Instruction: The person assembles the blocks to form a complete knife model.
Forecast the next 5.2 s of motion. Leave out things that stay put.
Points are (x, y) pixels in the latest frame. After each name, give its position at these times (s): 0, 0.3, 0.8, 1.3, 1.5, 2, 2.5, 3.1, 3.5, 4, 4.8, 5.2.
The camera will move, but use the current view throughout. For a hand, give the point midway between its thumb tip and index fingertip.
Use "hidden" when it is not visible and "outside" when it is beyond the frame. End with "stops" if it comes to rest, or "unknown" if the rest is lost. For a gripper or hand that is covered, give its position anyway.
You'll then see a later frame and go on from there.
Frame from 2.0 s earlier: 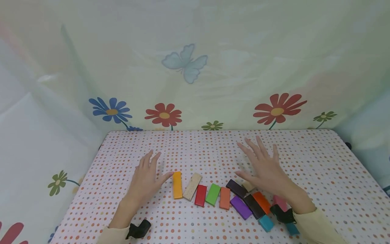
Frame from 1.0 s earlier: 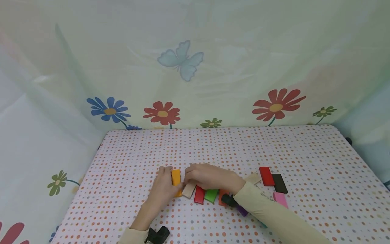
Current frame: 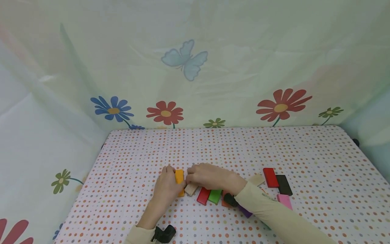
long yellow block: (180, 183) (180, 180) (182, 161) (183, 153) stops
long plain wooden block: (193, 186) (199, 176) (212, 162) (215, 159) (217, 158) (209, 153) stops
left hand: (189, 177) (189, 177) (194, 160) (196, 153) stops
right hand: (200, 184) (208, 175) (222, 163) (224, 160) (225, 160) (217, 154) (211, 153) (212, 154) (212, 153) (213, 153) (212, 200) (210, 201)

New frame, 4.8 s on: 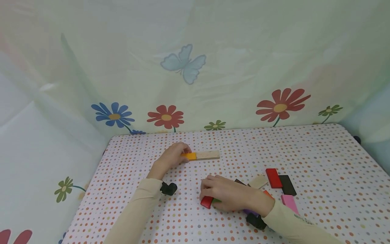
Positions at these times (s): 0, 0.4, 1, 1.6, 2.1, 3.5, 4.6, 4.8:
red block: (208, 199) (206, 201) (204, 201) (235, 160) (231, 154) (228, 153) stops
right hand: (215, 203) (213, 203) (211, 202) (240, 163) (238, 155) (246, 160) (272, 176) (269, 173)

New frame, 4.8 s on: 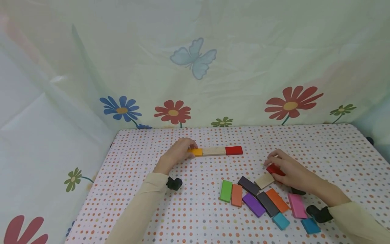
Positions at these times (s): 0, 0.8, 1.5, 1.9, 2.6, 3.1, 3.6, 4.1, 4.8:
red block: (276, 171) (275, 168) (253, 150) stops
right hand: (276, 172) (280, 169) (258, 152) (254, 151) (254, 151) (253, 152) (266, 182) (269, 185) (268, 180)

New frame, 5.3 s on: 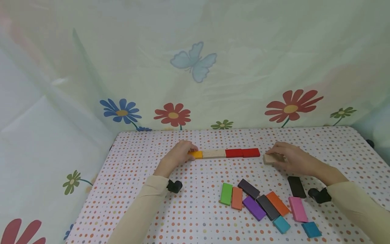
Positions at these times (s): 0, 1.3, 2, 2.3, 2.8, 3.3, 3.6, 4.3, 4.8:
short plain wooden block: (272, 159) (267, 152) stops
dark brown block: (249, 188) (249, 188) (249, 188) (249, 188) (249, 188) (248, 188) (248, 187) (245, 177) (238, 157)
right hand: (278, 161) (271, 154) (272, 153) (272, 152) (255, 176) (252, 189) (252, 188) (250, 179) (244, 159)

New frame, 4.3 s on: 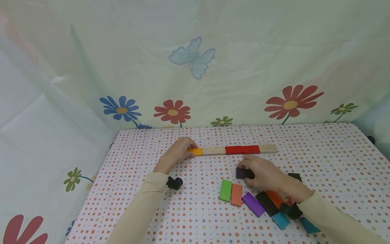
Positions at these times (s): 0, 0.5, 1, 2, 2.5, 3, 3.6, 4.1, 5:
dark brown block: (245, 174) (238, 154) stops
right hand: (249, 175) (243, 156) (242, 157) (241, 159) (242, 159) (242, 159) (233, 193) (233, 198) (232, 196)

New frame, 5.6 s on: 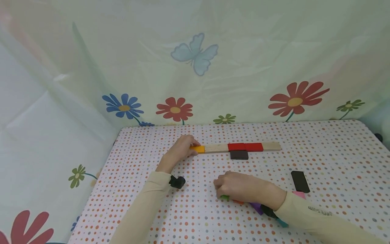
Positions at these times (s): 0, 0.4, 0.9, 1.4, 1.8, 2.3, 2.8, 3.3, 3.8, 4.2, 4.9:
green block: (225, 195) (224, 188) (223, 183) (224, 157) stops
right hand: (232, 196) (230, 188) (230, 184) (230, 159) (228, 156) (229, 157) (229, 157) (236, 157) (248, 157) (248, 157) (244, 163)

